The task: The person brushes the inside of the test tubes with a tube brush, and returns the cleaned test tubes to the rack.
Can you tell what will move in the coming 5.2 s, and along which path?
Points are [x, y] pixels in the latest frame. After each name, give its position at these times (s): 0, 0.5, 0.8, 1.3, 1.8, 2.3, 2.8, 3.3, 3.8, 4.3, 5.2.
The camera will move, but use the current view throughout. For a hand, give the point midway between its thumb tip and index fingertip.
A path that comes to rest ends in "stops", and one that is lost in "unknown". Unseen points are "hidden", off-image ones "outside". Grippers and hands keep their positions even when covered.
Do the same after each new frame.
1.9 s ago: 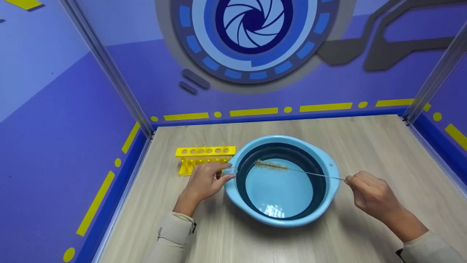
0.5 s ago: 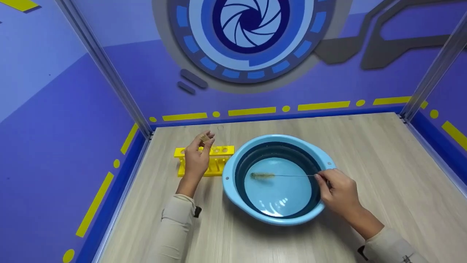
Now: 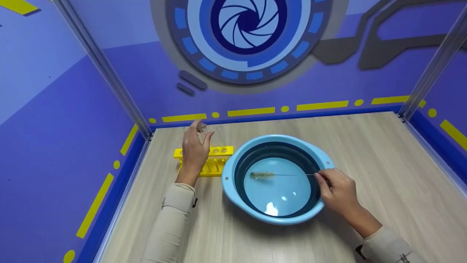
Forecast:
wire tube brush: [285, 175] [286, 173] [286, 173] [286, 171] [286, 171] [285, 171] [285, 171] [289, 173] [293, 169] [298, 156] [298, 152]
clear glass test tube: [216, 145] [216, 145] [216, 145] [216, 145] [216, 145] [216, 145] [216, 145] [215, 145] [213, 139] [224, 152] [224, 159]
left hand: [211, 128] [217, 131] [218, 131] [217, 132] [216, 132] [216, 132] [219, 131] [225, 138] [222, 129] [241, 148] [243, 156]
right hand: [318, 178] [318, 179] [318, 178] [320, 177] [320, 176] [320, 176] [319, 176] [321, 179] [326, 171] [339, 162] [345, 163]

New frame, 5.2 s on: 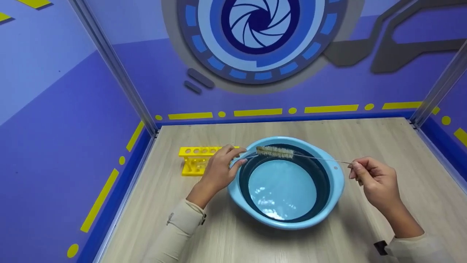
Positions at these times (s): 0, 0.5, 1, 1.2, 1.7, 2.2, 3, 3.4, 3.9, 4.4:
wire tube brush: [305, 156] [306, 160] [298, 162] [293, 164] [280, 166] [268, 166] [267, 163] [268, 162] [264, 162] [263, 167]
clear glass test tube: [229, 160] [229, 160] [235, 160] [238, 160] [247, 161] [256, 162] [254, 161] [256, 161] [252, 161] [251, 166]
left hand: [249, 158] [249, 158] [259, 163] [261, 162] [270, 166] [280, 167] [277, 166] [279, 166] [278, 166] [276, 170]
right hand: [354, 169] [355, 171] [344, 170] [340, 174] [325, 178] [307, 179] [304, 172] [306, 169] [303, 173] [302, 174]

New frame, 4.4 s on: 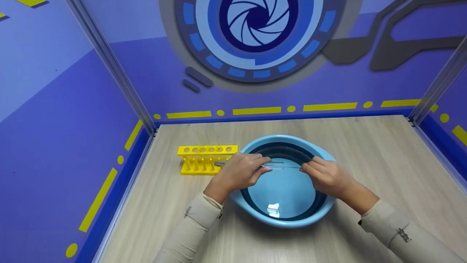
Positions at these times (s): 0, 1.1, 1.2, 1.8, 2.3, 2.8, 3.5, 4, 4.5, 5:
wire tube brush: [261, 166] [261, 166] [261, 165] [261, 169] [261, 172] [268, 171] [277, 170] [284, 169] [290, 170] [295, 171]
clear glass test tube: [250, 164] [249, 165] [249, 164] [249, 167] [247, 171] [244, 169] [241, 167] [237, 166] [232, 165] [226, 164]
left hand: [275, 168] [275, 171] [274, 169] [274, 172] [270, 176] [268, 175] [263, 170] [261, 169] [256, 169] [250, 167]
right hand: [301, 173] [301, 175] [301, 177] [303, 179] [304, 178] [314, 178] [324, 178] [330, 177] [337, 177] [341, 179]

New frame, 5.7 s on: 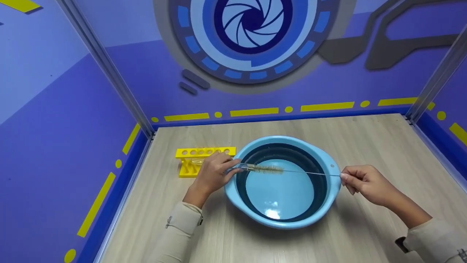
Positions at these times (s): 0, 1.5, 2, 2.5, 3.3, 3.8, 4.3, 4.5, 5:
wire tube brush: [297, 172] [270, 173] [262, 174] [258, 173] [258, 173] [257, 172] [255, 169] [255, 169] [255, 173]
clear glass test tube: [223, 165] [242, 170] [247, 172] [247, 171] [246, 171] [246, 169] [244, 166] [243, 167] [244, 172]
left hand: [245, 168] [265, 175] [270, 176] [271, 176] [271, 177] [269, 175] [269, 171] [269, 173] [270, 177]
right hand: [344, 183] [315, 185] [302, 187] [297, 186] stops

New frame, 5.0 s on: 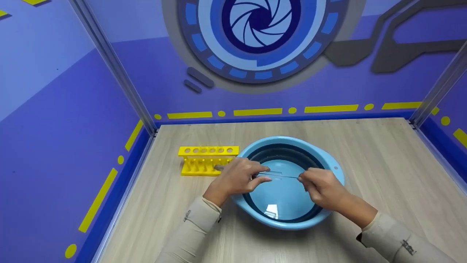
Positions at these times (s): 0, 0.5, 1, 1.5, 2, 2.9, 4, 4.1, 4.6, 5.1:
wire tube brush: [259, 173] [259, 169] [260, 175] [262, 171] [262, 174] [281, 175] [292, 177] [293, 177] [296, 176] [290, 174]
clear glass test tube: [248, 171] [248, 167] [249, 173] [250, 168] [248, 172] [238, 169] [226, 168] [225, 167] [226, 168] [229, 168]
left hand: [274, 178] [274, 174] [274, 180] [274, 176] [271, 178] [262, 176] [251, 174] [249, 173] [248, 173] [252, 172]
right hand: [299, 184] [299, 186] [301, 187] [304, 186] [303, 188] [328, 189] [338, 190] [339, 190] [342, 189] [336, 186]

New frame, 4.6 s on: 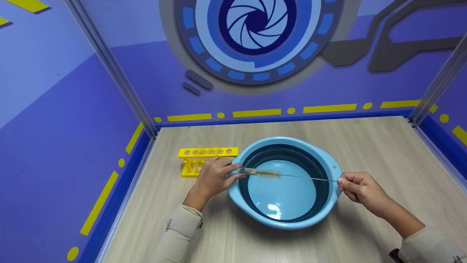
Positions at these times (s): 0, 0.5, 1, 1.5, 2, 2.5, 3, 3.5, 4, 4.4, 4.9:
wire tube brush: [295, 176] [289, 174] [277, 174] [267, 174] [260, 176] [259, 174] [258, 180] [257, 176] [255, 177] [256, 179] [257, 175]
clear glass test tube: [225, 169] [228, 169] [232, 170] [243, 172] [248, 173] [248, 170] [247, 177] [246, 174] [244, 176] [245, 176] [246, 172]
left hand: [247, 174] [251, 173] [256, 173] [267, 177] [273, 178] [272, 175] [273, 183] [271, 178] [270, 180] [271, 182] [272, 175]
right hand: [340, 188] [334, 185] [321, 187] [309, 188] [299, 189] [301, 192] [299, 191] [298, 192] [294, 188] [297, 190] [299, 189]

